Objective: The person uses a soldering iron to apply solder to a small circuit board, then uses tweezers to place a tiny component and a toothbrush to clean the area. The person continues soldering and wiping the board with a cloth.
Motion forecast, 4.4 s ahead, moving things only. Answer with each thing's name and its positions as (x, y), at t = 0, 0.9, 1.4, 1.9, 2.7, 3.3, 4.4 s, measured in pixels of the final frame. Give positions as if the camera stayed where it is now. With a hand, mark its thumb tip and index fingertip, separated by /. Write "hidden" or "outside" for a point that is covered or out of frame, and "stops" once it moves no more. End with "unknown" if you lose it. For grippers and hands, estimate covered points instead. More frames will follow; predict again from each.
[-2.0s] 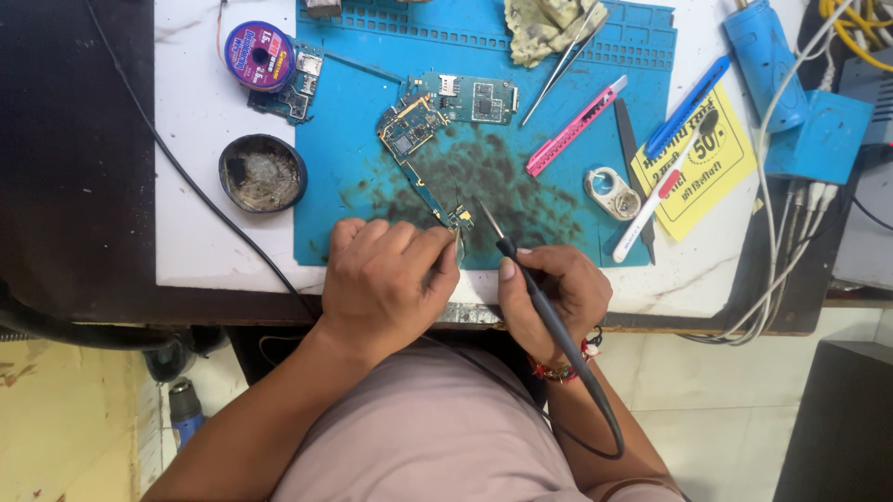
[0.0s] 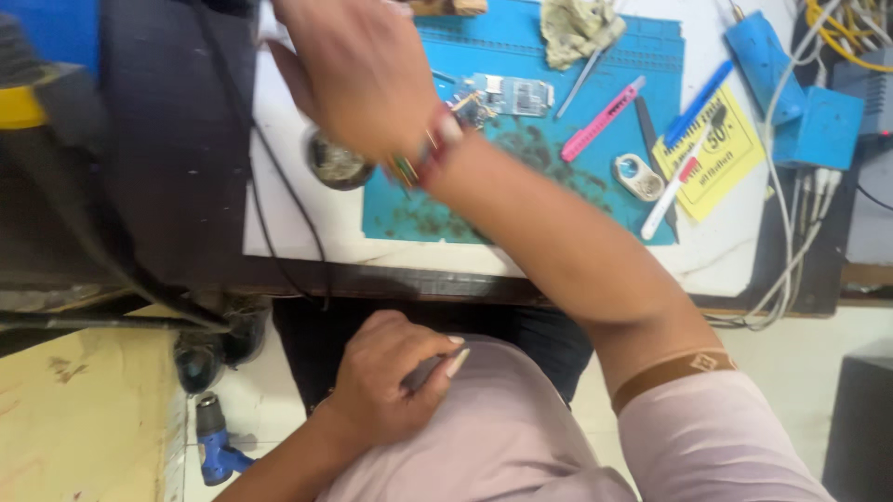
red and white toothbrush: (670, 197) (700, 199) (548, 226) (538, 205) (535, 208) (541, 223) (612, 145)
L-shaped phone circuit board: (469, 109) (488, 140) (482, 137) (479, 135) (476, 137) (475, 138) (480, 143)
left hand: (453, 358)/(451, 347) (510, 228)/(493, 201) (507, 227)/(502, 209) (505, 226)/(500, 211) (503, 228)/(500, 210) (503, 228)/(498, 211) (478, 216)/(478, 192)
right hand: (265, 31)/outside (699, 193)/(703, 182) (558, 248)/(538, 215) (557, 234)/(536, 199) (554, 236)/(531, 203) (558, 246)/(535, 213) (512, 227)/(511, 193)

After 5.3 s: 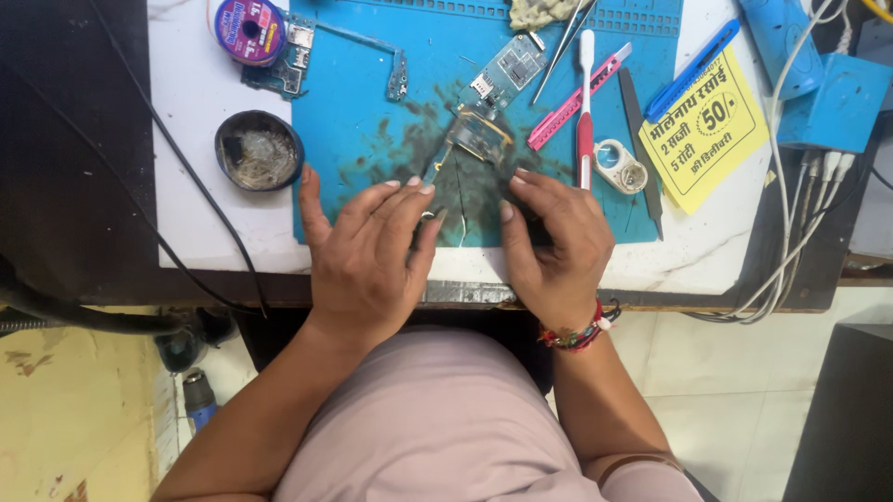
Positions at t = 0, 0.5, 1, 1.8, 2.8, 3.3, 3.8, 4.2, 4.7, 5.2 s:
L-shaped phone circuit board: (460, 139) (491, 158) (488, 155) (471, 155) (471, 155) (470, 158) (470, 157) (471, 158) (471, 159) (495, 165)
left hand: (433, 221)/(426, 190) (423, 200)/(410, 156) (439, 218)/(433, 181) (447, 218)/(434, 180) (448, 217)/(435, 180) (444, 218)/(433, 185) (442, 217)/(433, 189) (440, 217)/(433, 190) (439, 216)/(427, 202) (406, 202)/(398, 208)
right hand: (509, 206)/(517, 185) (493, 211)/(504, 184) (486, 217)/(497, 188) (460, 220)/(475, 173) stops

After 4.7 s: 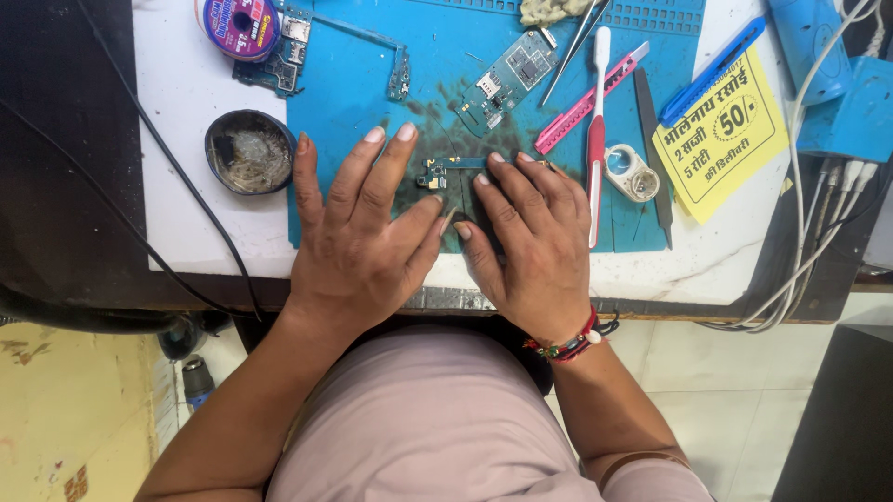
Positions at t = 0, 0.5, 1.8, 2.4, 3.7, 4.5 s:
L-shaped phone circuit board: (477, 163) (502, 171) (499, 176) (500, 175) (467, 167) (466, 174)
silver metal tweezers: (573, 49) (573, 49) (586, 44) (596, 26) (543, 169) (543, 188)
stained yellowish cloth: (554, 10) (554, 10) (554, 10) (554, 10) (434, 72) (438, 77)
left hand: (442, 220)/(430, 207) (408, 206)/(399, 212) (421, 212)/(416, 180) (426, 213)/(419, 176) (431, 214)/(423, 172) (464, 251)/(410, 140)
right hand: (465, 225)/(482, 178) (496, 225)/(504, 213) (563, 69)/(584, 85) (589, 56)/(603, 60) (490, 170)/(495, 133) (491, 187)/(500, 181)

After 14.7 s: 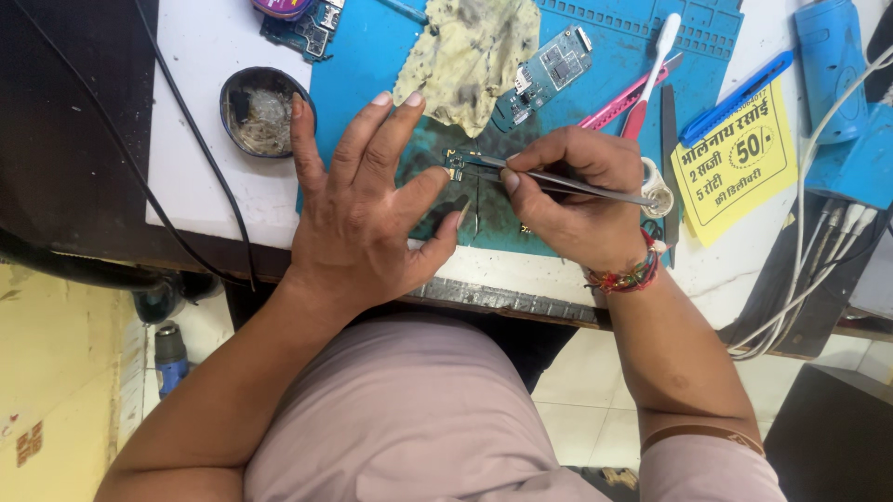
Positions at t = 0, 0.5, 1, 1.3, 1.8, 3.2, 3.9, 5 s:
L-shaped phone circuit board: (486, 160) (485, 161) (486, 160) (486, 160) (486, 161) (513, 182) (516, 166) (515, 169)
silver metal tweezers: (560, 181) (559, 182) (560, 183) (560, 184) (560, 183) (613, 240) (518, 287) (514, 291)
left hand: (450, 214)/(432, 187) (456, 213)/(431, 189) (450, 213)/(432, 188) (450, 213)/(432, 188) (450, 214)/(432, 189) (444, 211)/(440, 166) (441, 225)/(439, 187) (445, 235)/(429, 205)
right hand: (511, 174)/(519, 170) (510, 175)/(519, 171) (509, 176)/(517, 173) (510, 178)/(518, 172) (509, 180)/(515, 173) (584, 227)/(595, 194) (494, 255)/(513, 243) (487, 262)/(496, 249)

